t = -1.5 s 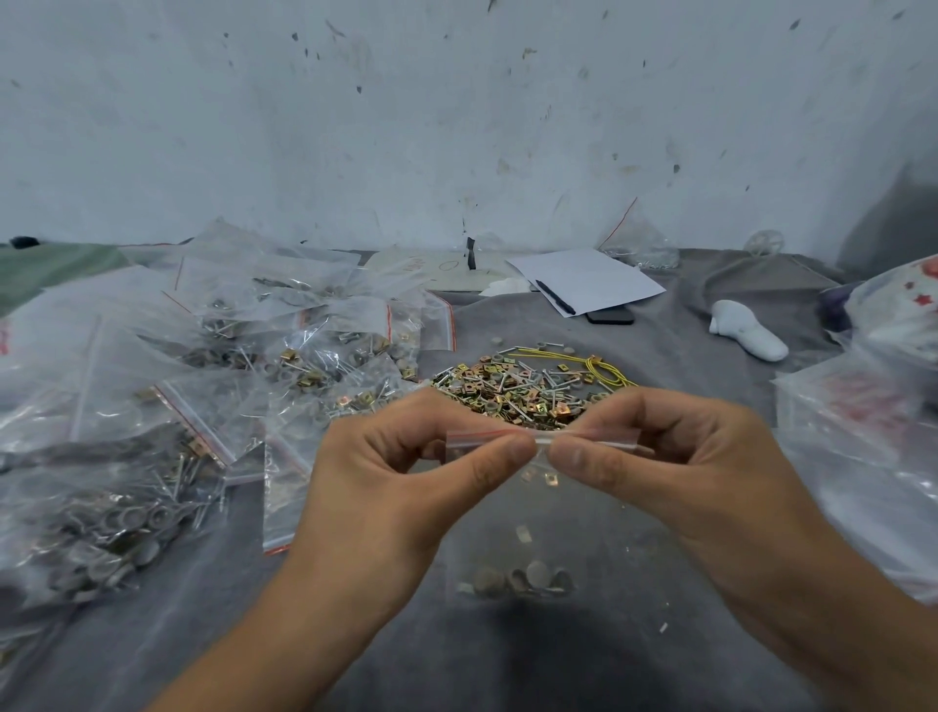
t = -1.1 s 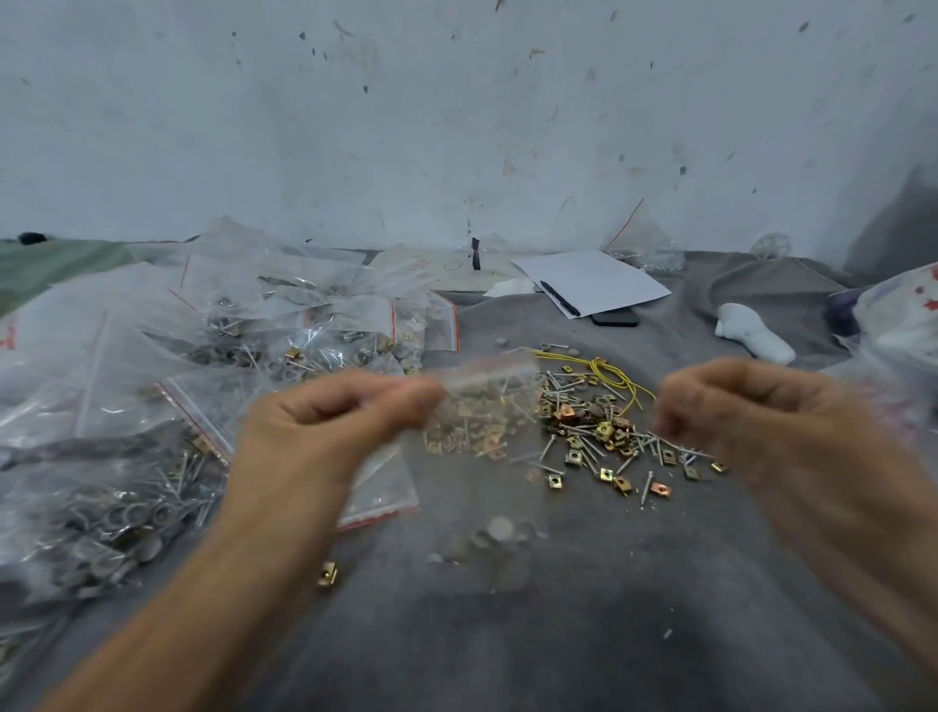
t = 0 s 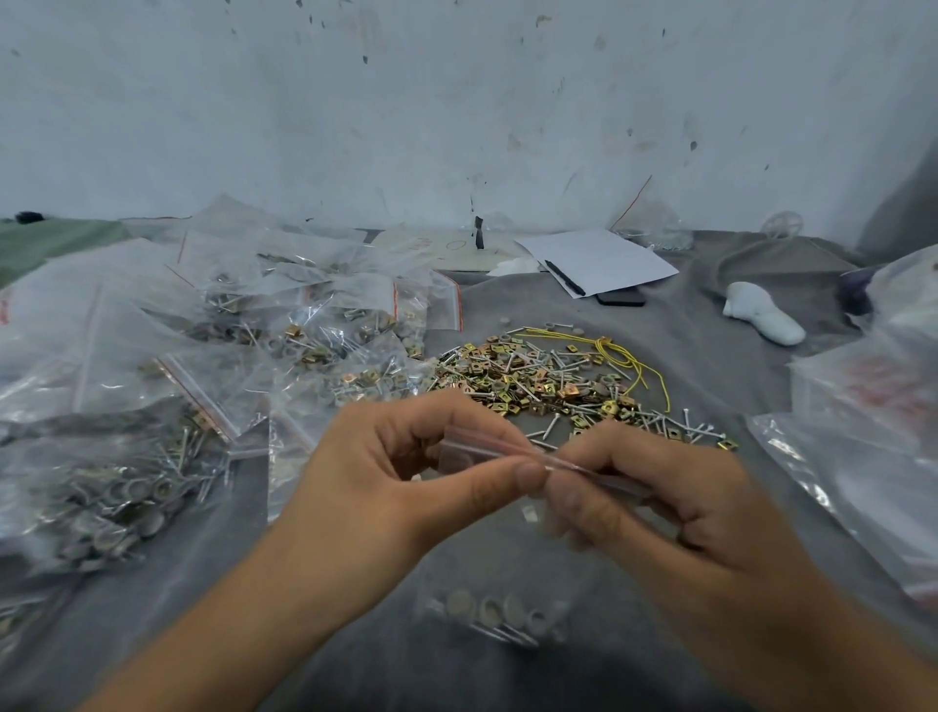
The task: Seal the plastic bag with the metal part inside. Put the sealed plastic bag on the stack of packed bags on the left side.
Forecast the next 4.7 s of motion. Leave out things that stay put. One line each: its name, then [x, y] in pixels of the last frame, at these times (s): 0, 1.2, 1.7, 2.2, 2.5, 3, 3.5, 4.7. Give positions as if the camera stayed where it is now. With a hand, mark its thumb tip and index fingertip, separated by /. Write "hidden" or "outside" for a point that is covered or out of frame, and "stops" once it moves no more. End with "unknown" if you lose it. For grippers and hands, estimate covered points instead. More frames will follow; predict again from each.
clear zip bag with grey caps and screws: [516, 546] [571, 538] [639, 453] [570, 429] [304, 246] [299, 375] stops
left hand: [538, 475]/[528, 460] [504, 466]/[496, 446] [631, 544]/[620, 446] [515, 486]/[525, 468] [289, 289]/[292, 291] [320, 323]/[326, 314] [279, 392]/[259, 406] [440, 430]/[421, 460]
right hand: [561, 476]/[545, 487] [643, 436]/[642, 492] [691, 367]/[640, 434] [682, 361]/[646, 377] [684, 389]/[646, 393] [631, 438]/[616, 430] [651, 425]/[651, 432] [672, 464]/[676, 445]

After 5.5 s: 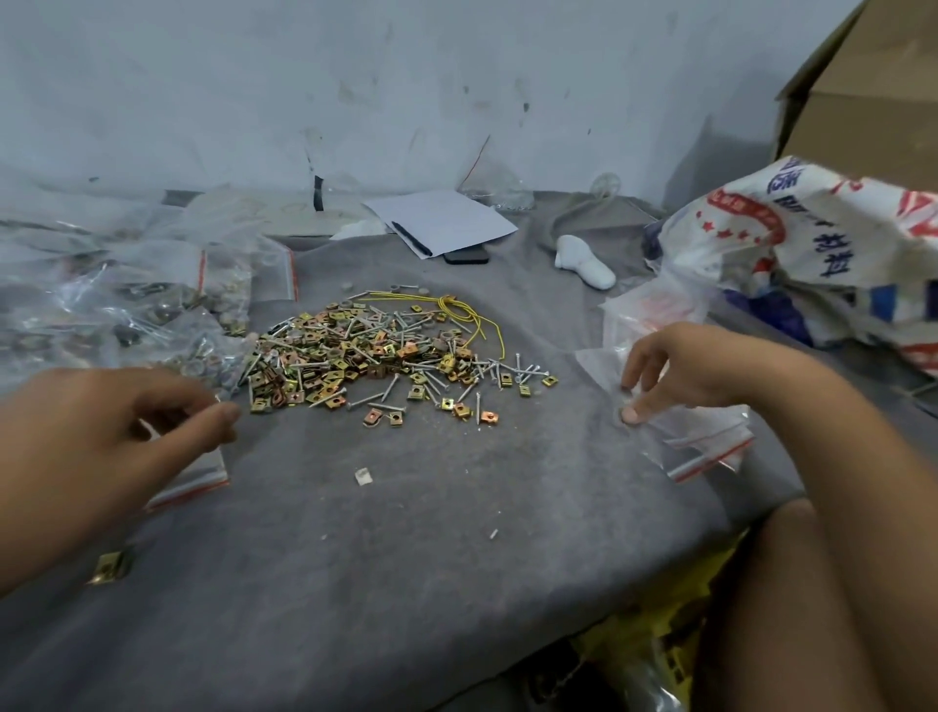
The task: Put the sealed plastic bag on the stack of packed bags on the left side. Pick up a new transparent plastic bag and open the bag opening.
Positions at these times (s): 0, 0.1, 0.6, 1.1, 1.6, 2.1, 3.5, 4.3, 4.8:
clear zip bag with grey caps and screws: [56, 332] [56, 332] [56, 332] [56, 332] [56, 332] [4, 395] [196, 384] [174, 383] [335, 431]
empty clear zip bag: [674, 418] [672, 417] [622, 370] [387, 542] [297, 468] [260, 476] [308, 527] [627, 414] [627, 414]
left hand: [209, 400]/[217, 404] [209, 402]/[219, 404] [247, 395]/[258, 407] [381, 514]/[376, 463] [348, 468]/[315, 452] [71, 469]/[75, 372] [157, 310]/[199, 334] [198, 341]/[158, 368] [375, 475]/[353, 476]
right hand: [615, 424]/[623, 393] [617, 416]/[630, 400] [581, 296]/[591, 323] [395, 454]/[417, 470] [339, 570]/[354, 556] [353, 559]/[360, 533] [281, 467]/[292, 423] unknown

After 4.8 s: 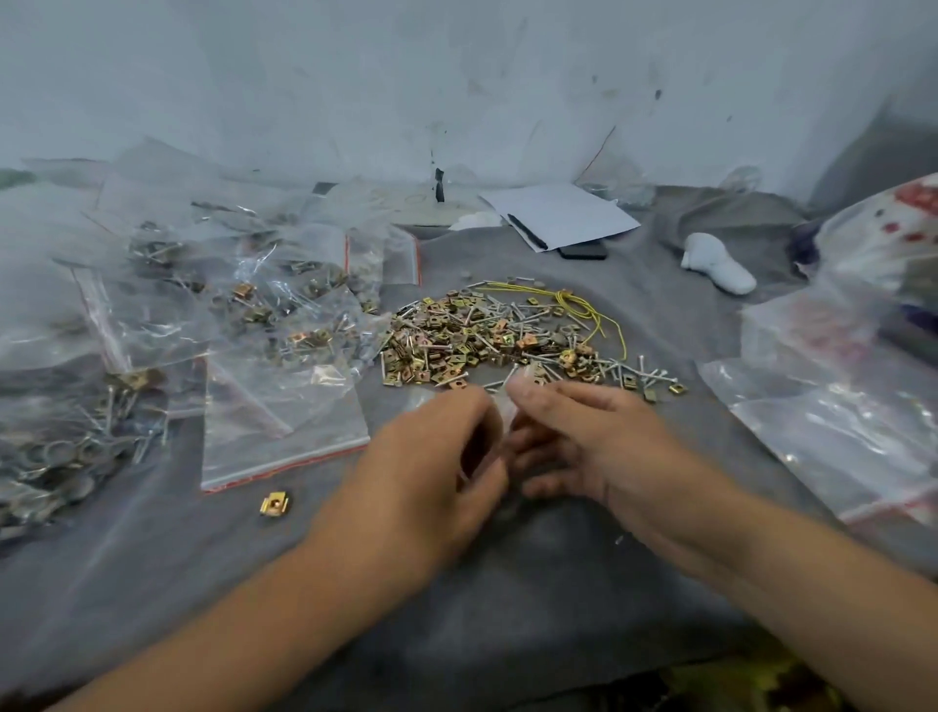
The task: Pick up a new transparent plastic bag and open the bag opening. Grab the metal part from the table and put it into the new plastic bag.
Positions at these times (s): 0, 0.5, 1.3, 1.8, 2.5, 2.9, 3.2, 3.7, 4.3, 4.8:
clear zip bag with grey caps and screws: [491, 411] [462, 404] [458, 409] [445, 411] [466, 411] [486, 419] [499, 428] [519, 439] [465, 426] [434, 402]
left hand: [505, 459]/[487, 458] [529, 458]/[496, 466] [524, 461]/[486, 470] [523, 468]/[496, 469] [499, 443]/[498, 466] [478, 428]/[471, 453] [488, 431]/[465, 448] [521, 462]/[490, 461] [464, 492]/[472, 403] [439, 445]/[446, 389]
right hand: [510, 400]/[506, 429] [522, 428]/[501, 432] [517, 441]/[492, 440] [510, 447]/[502, 444] [505, 437]/[503, 447] [523, 430]/[527, 436] [518, 458]/[551, 442] [535, 457]/[553, 437] [583, 353]/[573, 348] [566, 383]/[558, 370]

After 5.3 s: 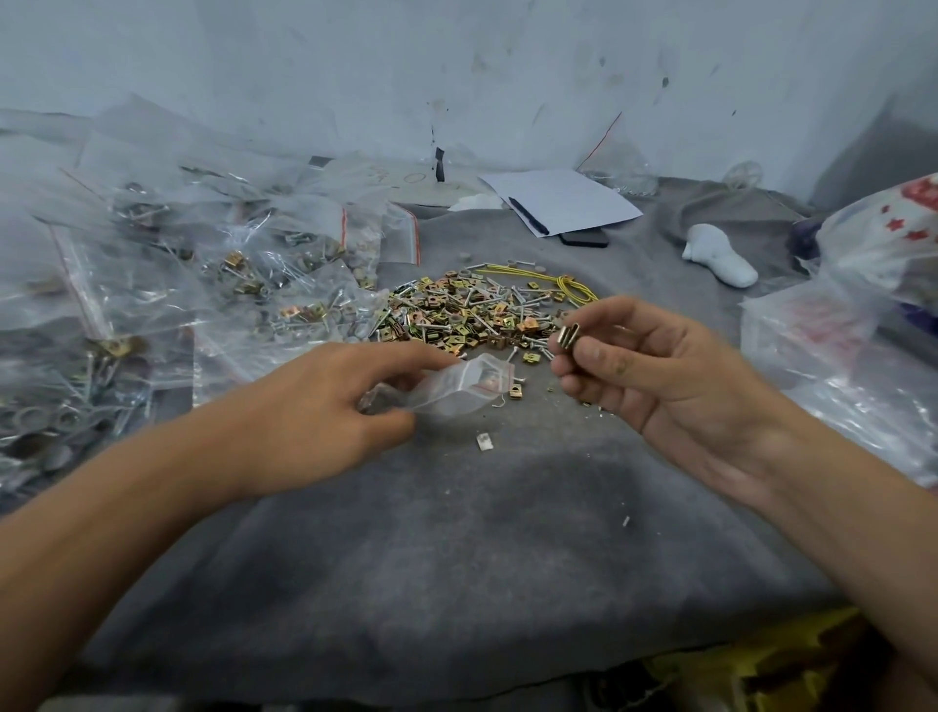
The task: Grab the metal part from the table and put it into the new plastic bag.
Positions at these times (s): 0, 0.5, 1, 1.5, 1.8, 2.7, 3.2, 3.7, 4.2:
clear zip bag with grey caps and screws: [444, 389] [452, 402] [452, 407] [457, 400] [460, 392] stops
brass-coloured metal clip nut: [567, 338] [558, 345] [511, 392] [468, 437] [472, 429] [471, 413] [469, 425] stops
copper-coloured metal clip nut: [610, 405] [610, 405] [610, 405] [610, 405] [610, 405] [593, 399] [593, 379] [569, 349] [569, 352]
left hand: [410, 413]/[467, 365] [420, 414]/[476, 377] [446, 416]/[489, 375] [457, 410]/[482, 402] [450, 393]/[479, 402] [446, 372]/[424, 408] [447, 379]/[422, 419] [445, 375]/[428, 413] [443, 377]/[426, 412]
right hand: [585, 358]/[571, 329] [568, 367]/[565, 331] [522, 407]/[525, 382] [522, 364]/[519, 349] [625, 410]/[627, 398] [594, 405]/[590, 394] [587, 383]/[594, 384] [568, 372]/[567, 364] [587, 362]/[570, 351]

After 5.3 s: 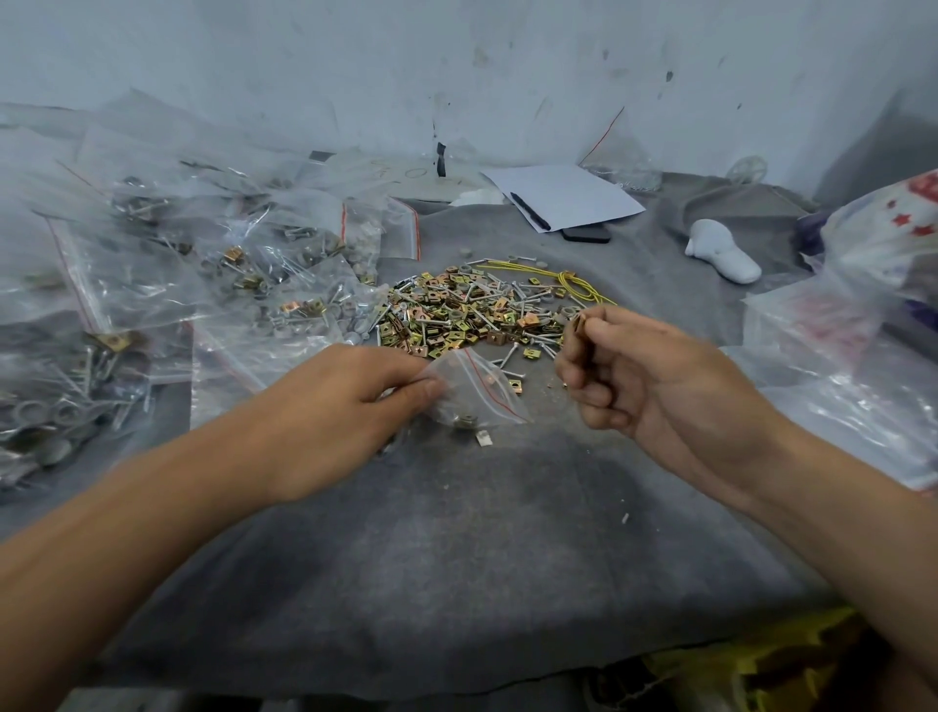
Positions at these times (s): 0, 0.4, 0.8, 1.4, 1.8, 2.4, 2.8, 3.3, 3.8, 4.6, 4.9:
clear zip bag with grey caps and screws: [460, 393] [460, 392] [458, 396] [449, 386] [440, 382] [441, 385] [444, 390] [454, 391] [453, 390] [459, 359] [465, 357]
brass-coloured metal clip nut: [465, 423] [464, 423] [463, 424] [454, 418] [448, 412] [447, 416] [449, 415] [457, 424] [461, 421] [486, 387] [486, 399]
copper-coloured metal clip nut: [580, 324] [568, 330] [537, 432] [538, 434] [534, 431] [539, 409] [542, 394] [526, 369] [505, 383] [460, 356] [483, 381]
left hand: [444, 377]/[431, 407] [449, 378]/[430, 412] [442, 379]/[427, 410] [437, 379]/[452, 394] [428, 373]/[433, 394] [426, 370]/[411, 401] [426, 371]/[409, 402] [447, 367]/[415, 407] [451, 374]/[465, 394] [447, 348]/[495, 333] [348, 221]/[408, 210]
right hand: [583, 330]/[573, 355] [577, 329]/[552, 354] [537, 452]/[537, 426] [557, 411]/[544, 379] [553, 441]/[535, 398] [527, 423]/[521, 428] [546, 398]/[546, 380] [549, 383]/[539, 352] [514, 400]/[521, 368] [514, 370]/[518, 352] [586, 303]/[623, 250]

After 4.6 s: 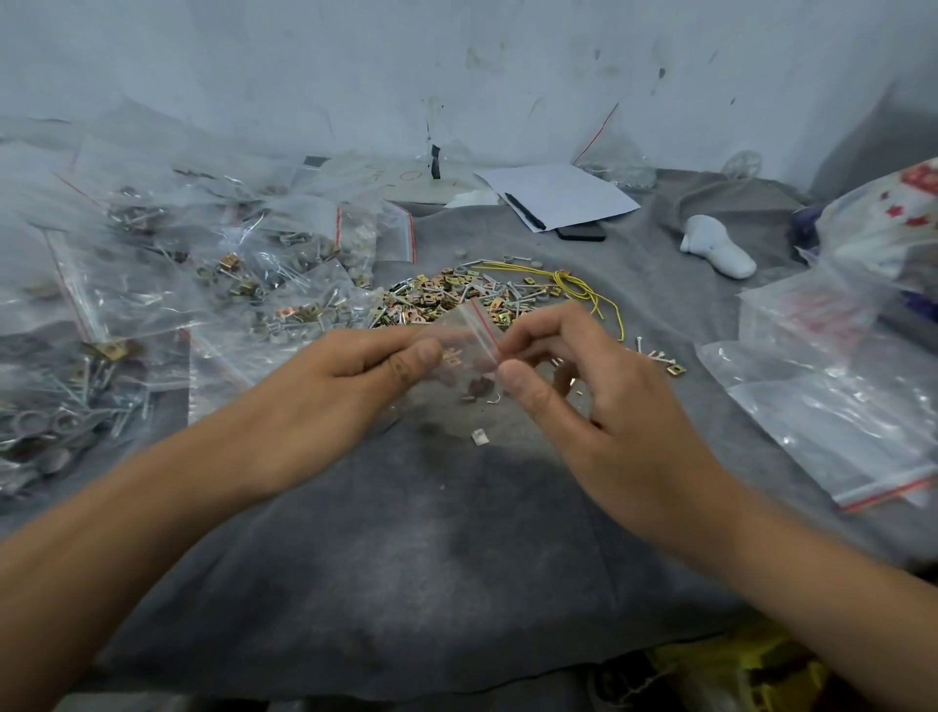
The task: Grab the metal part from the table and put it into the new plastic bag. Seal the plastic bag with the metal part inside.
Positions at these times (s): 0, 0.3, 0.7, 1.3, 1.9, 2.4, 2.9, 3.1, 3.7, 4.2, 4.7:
clear zip bag with grey caps and screws: [451, 360] [457, 358] [457, 358] [492, 353] [506, 361] [487, 386] [499, 385] [507, 393] [500, 396] [481, 401] [480, 402]
brass-coloured metal clip nut: [479, 388] [481, 399] [482, 412] hidden hidden hidden hidden hidden hidden hidden hidden
copper-coloured metal clip nut: [453, 357] [477, 381] [503, 409] [488, 405] [508, 432] [472, 465] [488, 442] [499, 456] [483, 467] [462, 472] [462, 471]
left hand: [438, 349]/[486, 333] [338, 226]/[397, 214] [424, 324]/[433, 288] [456, 330]/[459, 303] [444, 298]/[437, 279] [464, 292]/[448, 287] [484, 333]/[479, 308] [493, 338]/[487, 316] [498, 335]/[491, 313] [502, 344]/[498, 324] [505, 346]/[496, 331]
right hand: [506, 369]/[509, 352] [576, 302]/[611, 249] [543, 376]/[550, 380] [560, 295]/[569, 268] [570, 286]/[602, 242] [535, 312]/[559, 250] [526, 323]/[565, 274] [532, 326]/[572, 275] [524, 336]/[557, 277] [520, 343]/[537, 301] [513, 342]/[556, 312]

